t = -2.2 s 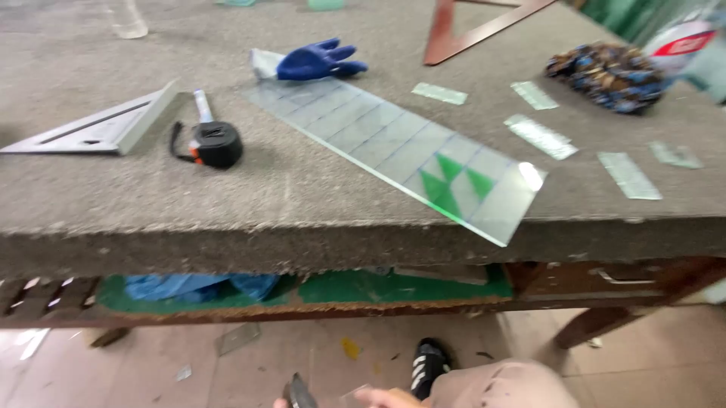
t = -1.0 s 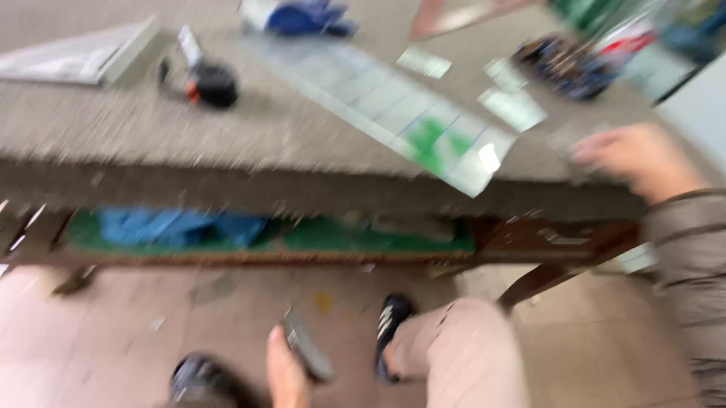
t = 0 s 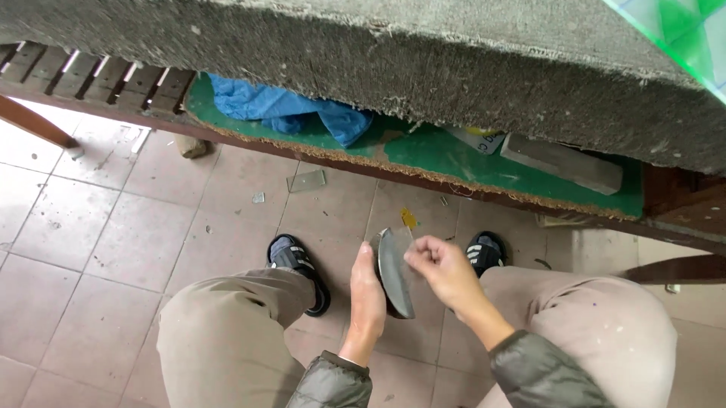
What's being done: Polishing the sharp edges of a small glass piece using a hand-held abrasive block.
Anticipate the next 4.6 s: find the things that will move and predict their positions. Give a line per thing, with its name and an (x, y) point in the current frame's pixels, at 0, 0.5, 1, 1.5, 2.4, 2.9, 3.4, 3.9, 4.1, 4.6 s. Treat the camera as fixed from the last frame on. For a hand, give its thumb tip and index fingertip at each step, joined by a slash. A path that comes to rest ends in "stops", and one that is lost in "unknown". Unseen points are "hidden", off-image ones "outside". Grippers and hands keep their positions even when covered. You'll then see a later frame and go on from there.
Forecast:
gray half-round abrasive stone: (394, 273) (390, 274) (385, 274) (376, 271) (385, 268) (384, 268) (397, 271) (384, 269) stops
small clear rectangular glass piece: (406, 252) (402, 258) (395, 261) (391, 282) (394, 261) (396, 265) (408, 264) (395, 266) stops
left hand: (363, 248)/(379, 248) (362, 251)/(372, 239) (357, 249)/(378, 241) (353, 247)/(376, 245) (362, 248)/(378, 253) (365, 246)/(374, 261) (376, 251)/(384, 270) (364, 251)/(371, 269) (361, 247)/(381, 255) (361, 249)/(371, 254)
right hand: (404, 260)/(407, 266) (394, 264)/(393, 269) (390, 267)/(392, 272) (386, 269)/(388, 274) (395, 267)/(403, 274) (396, 265)/(401, 275) (406, 265)/(411, 277) (398, 266)/(402, 273) (398, 264)/(403, 278) (399, 271)/(402, 286)

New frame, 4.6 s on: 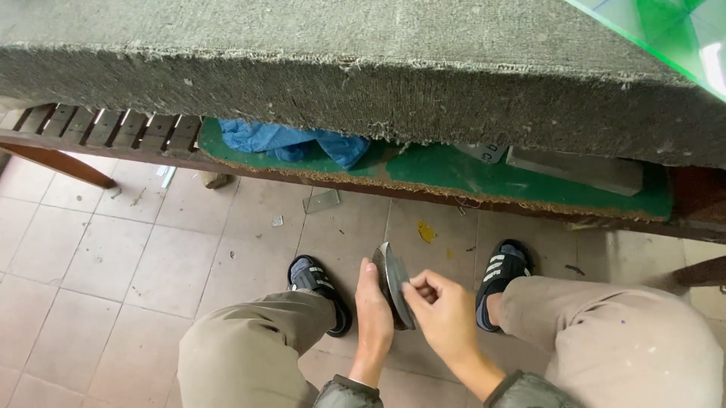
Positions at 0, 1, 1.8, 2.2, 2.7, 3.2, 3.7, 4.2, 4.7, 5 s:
gray half-round abrasive stone: (391, 286) (387, 285) (399, 301) (400, 302) (394, 291) (372, 279) (374, 282) (389, 287) (390, 284) (399, 285)
small clear rectangular glass piece: (400, 278) (427, 275) (424, 262) (430, 258) (414, 270) (392, 294) (397, 295) (413, 246) (403, 285) (415, 265)
left hand: (368, 267)/(379, 271) (364, 258)/(389, 259) (380, 266)/(407, 271) (382, 267)/(408, 271) (368, 265)/(398, 271) (355, 262)/(386, 268) (352, 259)/(388, 262) (359, 260)/(395, 266) (358, 260)/(374, 248) (367, 263)/(370, 255)
right hand: (406, 288)/(410, 303) (422, 267)/(424, 252) (414, 263)/(417, 252) (416, 257)/(422, 246) (412, 273)/(415, 269) (387, 312)/(382, 293) (393, 302)/(388, 284) (437, 256)/(437, 253) (407, 284)/(406, 288) (418, 271)/(421, 267)

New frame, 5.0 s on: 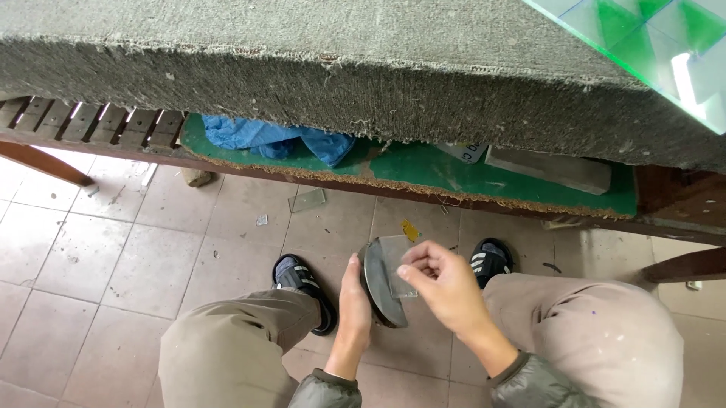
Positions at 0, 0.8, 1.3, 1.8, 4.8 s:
gray half-round abrasive stone: (382, 284) (386, 298) (377, 290) (362, 282) (362, 246)
small clear rectangular glass piece: (398, 264) (409, 254) (393, 284) (394, 268) hidden
left hand: (351, 263)/(355, 255) (363, 264)/(396, 273) (347, 266)/(374, 273) (330, 265)/(360, 264) (375, 244)/(339, 237)
right hand: (401, 269)/(404, 265) (407, 256)/(407, 250) (393, 289)/(395, 291) (409, 269)/(413, 263) (410, 237)/(412, 243)

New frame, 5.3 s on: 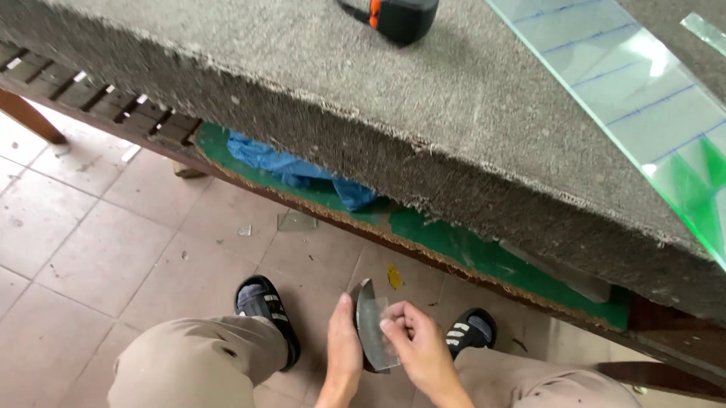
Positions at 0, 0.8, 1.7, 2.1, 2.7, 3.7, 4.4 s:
gray half-round abrasive stone: (370, 325) (375, 350) (370, 346) (370, 340) (371, 344) (372, 342) (380, 349)
small clear rectangular glass piece: (382, 333) (393, 342) (390, 333) (386, 345) stops
left hand: (342, 296)/(365, 313) (349, 315)/(378, 325) (345, 316)/(355, 308) (355, 318)/(349, 305) (351, 320)/(371, 330) (347, 311)/(372, 328) (360, 321)/(372, 342)
right hand: (384, 321)/(382, 325) (394, 328)/(389, 336) (385, 335)/(383, 340) (388, 343)/(394, 354) (381, 347)/(385, 365) (386, 343)/(389, 358) (392, 337)/(394, 351)

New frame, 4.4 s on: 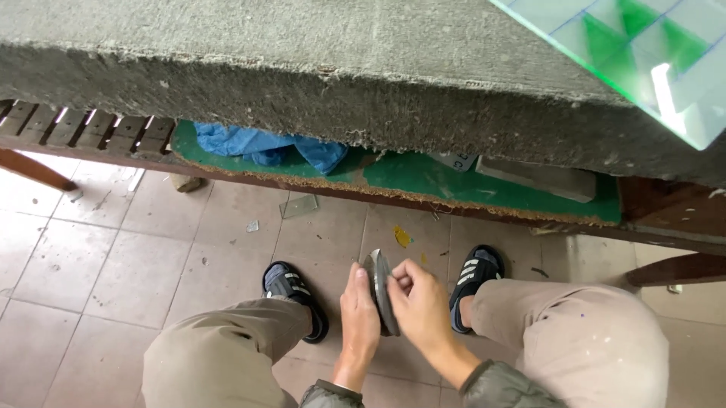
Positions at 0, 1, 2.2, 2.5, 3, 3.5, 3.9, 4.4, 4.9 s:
small clear rectangular glass piece: (390, 288) (391, 274) (382, 296) (393, 278) (415, 258) (406, 263) (407, 264) (403, 268) (396, 277)
left hand: (358, 271)/(373, 288) (361, 273)/(383, 286) (351, 275)/(355, 265) (361, 277)/(388, 286) (337, 266)/(356, 257) (350, 265)/(375, 263) (352, 267)/(374, 261) (351, 266)/(373, 261) (358, 270)/(379, 264)
right hand: (390, 279)/(393, 290) (392, 271)/(396, 286) (386, 300)/(394, 319) (397, 280)/(400, 296) (425, 255)/(430, 251) (416, 262)/(420, 253) (416, 262)/(420, 252) (407, 266)/(411, 265) (396, 274)/(403, 277)

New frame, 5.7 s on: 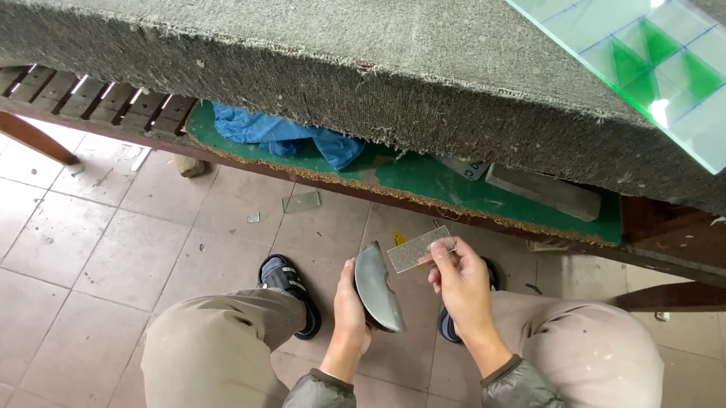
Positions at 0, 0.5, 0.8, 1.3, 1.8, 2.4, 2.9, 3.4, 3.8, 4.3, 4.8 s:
gray half-round abrasive stone: (377, 288) (375, 285) (373, 284) (375, 286) (369, 287) (365, 278) (365, 283) (381, 292) stops
small clear rectangular glass piece: (419, 249) (413, 249) (393, 262) (391, 264) (381, 282) (381, 296) (389, 275) (416, 273) (398, 297) (403, 295) (424, 268)
left hand: (348, 262)/(374, 267) (346, 261)/(370, 267) (342, 263)/(372, 267) (344, 264)/(372, 263) (341, 267)/(368, 272) (340, 259)/(360, 255) (334, 263)/(336, 256) (357, 261)/(378, 253) (363, 260)/(385, 267) stops
right hand: (434, 245)/(429, 254) (430, 249)/(421, 257) (407, 266)/(399, 262) (404, 268)/(401, 260) (383, 295)/(381, 284) (384, 312)/(377, 299) (405, 282)/(398, 277) (428, 255)/(417, 268) (401, 274)/(410, 299) (403, 273)/(405, 290) (424, 253)/(422, 257)

